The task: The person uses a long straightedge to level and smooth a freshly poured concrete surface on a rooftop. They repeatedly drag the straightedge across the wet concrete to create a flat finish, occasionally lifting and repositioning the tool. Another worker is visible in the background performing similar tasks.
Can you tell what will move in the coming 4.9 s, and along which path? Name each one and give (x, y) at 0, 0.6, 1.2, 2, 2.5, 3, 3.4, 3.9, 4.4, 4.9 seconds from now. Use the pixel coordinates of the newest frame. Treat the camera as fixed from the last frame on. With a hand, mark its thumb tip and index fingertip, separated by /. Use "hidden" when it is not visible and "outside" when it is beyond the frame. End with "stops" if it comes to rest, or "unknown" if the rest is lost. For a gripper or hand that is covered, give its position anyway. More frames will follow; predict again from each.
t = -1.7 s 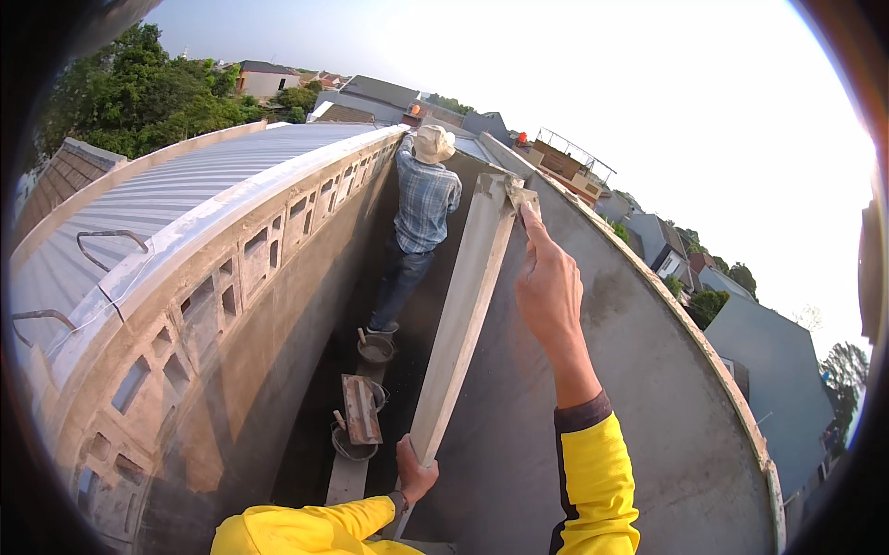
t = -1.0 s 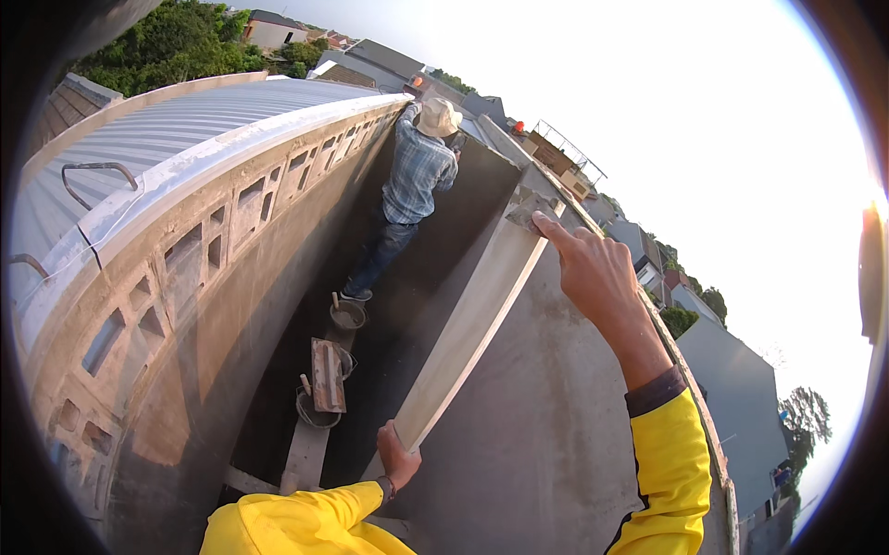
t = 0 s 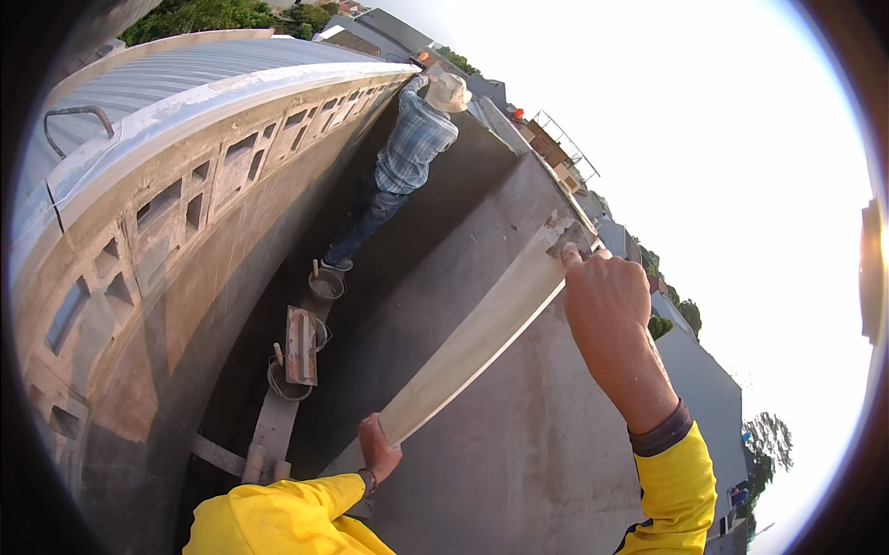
long aluminium straightedge: (465, 354) (458, 368) (370, 347) (408, 439) (389, 458) (382, 481) (369, 498) (364, 418) (405, 437) (389, 523)
small metal trowel: (574, 246) (576, 249) (475, 489) outside hidden hidden hidden hidden hidden hidden
left hand: (398, 435)/(382, 416) (400, 441)/(388, 420) (368, 407)/(360, 373) (436, 399)/(447, 366) (552, 357)/(567, 329) (558, 246)/(552, 232) (465, 234)/(456, 240) (416, 280)/(447, 316) (451, 352)/(439, 356) (387, 448)/(375, 449)
right hand: (586, 277)/(572, 237) (592, 299)/(585, 296) (469, 505)/(482, 495) outside/(314, 550) (337, 522)/(320, 511) (354, 530)/(341, 521) outside outside outside outside

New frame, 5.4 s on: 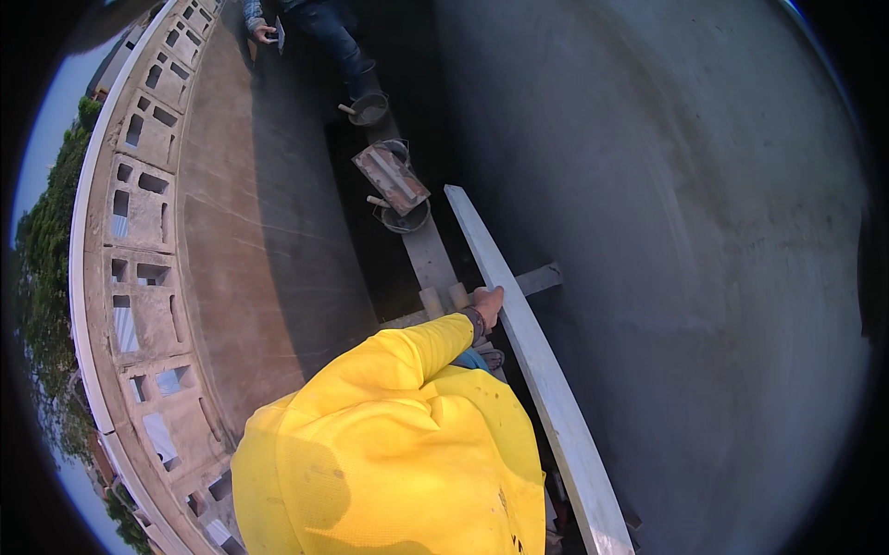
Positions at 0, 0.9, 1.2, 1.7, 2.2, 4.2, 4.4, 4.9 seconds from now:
long aluminium straightedge: (542, 372) (560, 338) (579, 355) (607, 401) (624, 442) (586, 371) (597, 377) (645, 463)
wooden plastering float: (390, 178) (390, 178) (390, 178) (390, 178) (390, 178) (387, 175) (388, 188) (427, 260)
left hand: (499, 285)/(491, 289) (481, 241)/(476, 245) (529, 289)/(531, 293) (573, 362)/(566, 376) (513, 310)/(511, 316) (389, 197)/(385, 207) (388, 212)/(393, 219) (414, 289)/(423, 294)
right hand: outside (670, 496)/(702, 476) outside/(733, 541) (726, 547)/(758, 521) (749, 520)/(777, 488) (764, 439)/(790, 420) (764, 463)/(787, 445) outside

